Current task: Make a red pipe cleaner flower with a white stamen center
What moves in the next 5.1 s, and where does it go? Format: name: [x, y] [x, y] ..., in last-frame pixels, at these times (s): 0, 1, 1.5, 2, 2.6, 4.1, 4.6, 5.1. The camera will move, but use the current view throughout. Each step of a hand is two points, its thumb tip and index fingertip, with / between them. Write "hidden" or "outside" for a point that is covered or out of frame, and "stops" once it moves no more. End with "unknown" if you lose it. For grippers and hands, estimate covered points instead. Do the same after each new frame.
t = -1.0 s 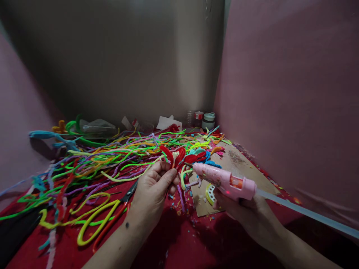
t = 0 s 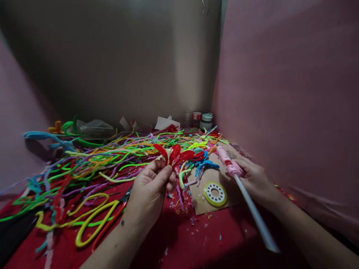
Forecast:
pink hot glue gun: [230, 164] [238, 161] stops
red pipe cleaner flower with white stamens: [169, 155] [169, 155] [167, 156] [172, 159] [174, 162] [157, 151] [161, 151] [155, 150]
red pipe cleaner petal: [187, 155] [191, 155] [195, 154] [187, 158] [185, 162] hidden hidden hidden
red pipe cleaner petal: hidden hidden hidden hidden hidden [198, 156] [189, 160] [178, 164]
left hand: [175, 166]/[166, 167] [177, 167]/[170, 171] [174, 168]/[168, 168] [177, 171]/[169, 172] [178, 180]/[169, 177] [164, 167]/[162, 167] [169, 166]/[165, 166] [165, 161]/[160, 162]
right hand: [230, 169]/[226, 163] [182, 170]/[182, 170] [181, 165]/[181, 165] [174, 169]/[174, 169] [175, 176]/[175, 172] [200, 142]/[195, 141] [196, 155]/[193, 156] [190, 155]/[182, 159]

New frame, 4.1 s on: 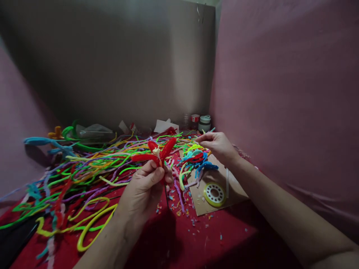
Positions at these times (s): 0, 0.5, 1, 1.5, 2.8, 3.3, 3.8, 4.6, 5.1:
pink hot glue gun: [235, 161] [235, 161] [235, 161] [235, 161] [233, 159] [241, 154] [224, 155] [194, 156] [196, 158]
red pipe cleaner flower with white stamens: [157, 153] [162, 154] [155, 152] [169, 156] [165, 153] [162, 151] [154, 149] [159, 151] [161, 151]
red pipe cleaner petal: [197, 158] [189, 161] [178, 165] [172, 180] [179, 155] [175, 155] [167, 151] stops
left hand: [165, 169]/[162, 169] [169, 168]/[165, 168] [165, 163]/[161, 165] [176, 169]/[175, 169] [172, 166]/[170, 165] [169, 164]/[166, 165] [158, 160]/[157, 166] [161, 162]/[160, 163] [162, 163]/[162, 164]
right hand: [199, 144]/[194, 143] [195, 157]/[192, 158] [190, 157]/[182, 160] [185, 163]/[180, 163] [244, 167]/[236, 155] [235, 171]/[228, 167] unknown

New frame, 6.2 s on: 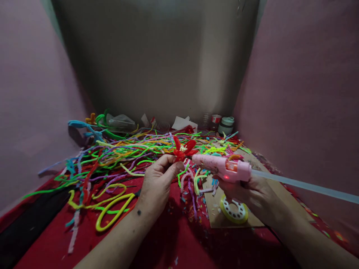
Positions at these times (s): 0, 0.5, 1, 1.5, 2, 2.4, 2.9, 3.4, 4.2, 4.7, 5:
pink hot glue gun: [226, 167] [226, 168] [235, 171] [258, 173] [262, 176] stops
red pipe cleaner flower with white stamens: [183, 150] [183, 151] [179, 148] [182, 149] [180, 149] [184, 152] [192, 158] [193, 158] [195, 163] [202, 180] [203, 177]
red pipe cleaner petal: [192, 153] [192, 154] [189, 152] [193, 152] [199, 154] [205, 157] [206, 161] [205, 160] [208, 164] [218, 181] [219, 177]
left hand: [183, 163]/[182, 164] [183, 164]/[183, 163] [181, 161]/[178, 166] [186, 162]/[179, 167] [188, 167]/[186, 162] [193, 168]/[192, 164] [194, 172]/[191, 169] [196, 174]/[194, 170] [201, 183]/[200, 172] [207, 201]/[206, 190] [213, 200]/[212, 187]
right hand: [218, 184]/[205, 176] [220, 183]/[205, 161] [232, 180]/[220, 167] [264, 179]/[256, 162] [212, 178]/[204, 178] [193, 169]/[192, 164] [194, 169]/[191, 172] [196, 169]/[193, 170] [195, 179]/[193, 171] [207, 191]/[205, 187] [209, 190]/[202, 185]

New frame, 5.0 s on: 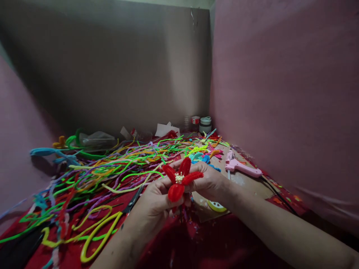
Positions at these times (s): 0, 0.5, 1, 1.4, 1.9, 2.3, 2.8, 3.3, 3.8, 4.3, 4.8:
red pipe cleaner flower with white stamens: [179, 179] [176, 169] [179, 174] [177, 172] [155, 159] [158, 158] [164, 161] [169, 163] [169, 163] [172, 164] [166, 162]
red pipe cleaner petal: [193, 176] [188, 165] [192, 170] [190, 168] hidden hidden hidden hidden hidden hidden hidden
red pipe cleaner petal: hidden hidden hidden hidden hidden hidden [193, 174] [187, 177] [185, 172] [185, 175] [184, 171]
left hand: [188, 198]/[190, 186] [182, 183]/[178, 178] [187, 186]/[183, 177] [184, 186]/[180, 183] [166, 173]/[163, 175] [166, 173]/[163, 175] [173, 175]/[169, 172] [178, 178]/[174, 174] [178, 178]/[174, 175] [180, 178]/[176, 177] [177, 176]/[171, 173]
right hand: [184, 190]/[180, 187] [179, 184]/[173, 176] [183, 183]/[178, 186] [183, 181]/[175, 188] [193, 153]/[187, 151] [199, 165]/[196, 168] [185, 168]/[187, 166] [186, 171]/[182, 170] [189, 167]/[187, 163] [189, 170]/[186, 164] [191, 162]/[187, 161]

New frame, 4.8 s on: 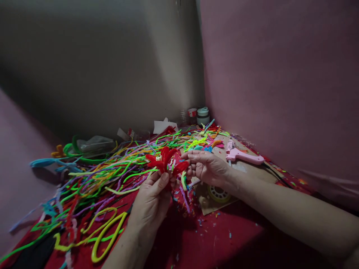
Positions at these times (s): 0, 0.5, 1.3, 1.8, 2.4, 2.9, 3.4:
pink hot glue gun: [240, 155] [240, 155] [238, 143] [146, 158] [158, 166] [161, 166] [156, 170]
red pipe cleaner flower with white stamens: [160, 161] [160, 161] [150, 157] [120, 153] [129, 154] stops
red pipe cleaner petal: [181, 167] [180, 167] [169, 162] [140, 158] [147, 158] stops
left hand: [173, 173]/[168, 171] [172, 173]/[166, 173] [160, 170]/[156, 169] [131, 164]/[130, 165] [138, 164]/[141, 164] stops
right hand: [188, 157]/[184, 157] [192, 151]/[188, 152] [236, 153]/[232, 153] [171, 167]/[179, 178] [176, 174]/[179, 181] [179, 173]/[181, 179] [176, 174]/[181, 186]

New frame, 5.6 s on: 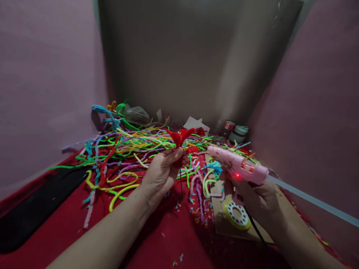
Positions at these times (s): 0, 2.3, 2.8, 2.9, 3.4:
pink hot glue gun: hidden [251, 185] [270, 181] [270, 183] [277, 204]
red pipe cleaner flower with white stamens: [179, 137] [188, 142] [187, 143] [188, 142] [196, 146]
red pipe cleaner petal: [192, 150] [198, 157] [205, 160] [206, 161] [206, 163]
left hand: [184, 150]/[183, 152] [192, 156]/[191, 157] [192, 158]/[191, 162] [193, 160]/[191, 161] [199, 163]/[196, 162]

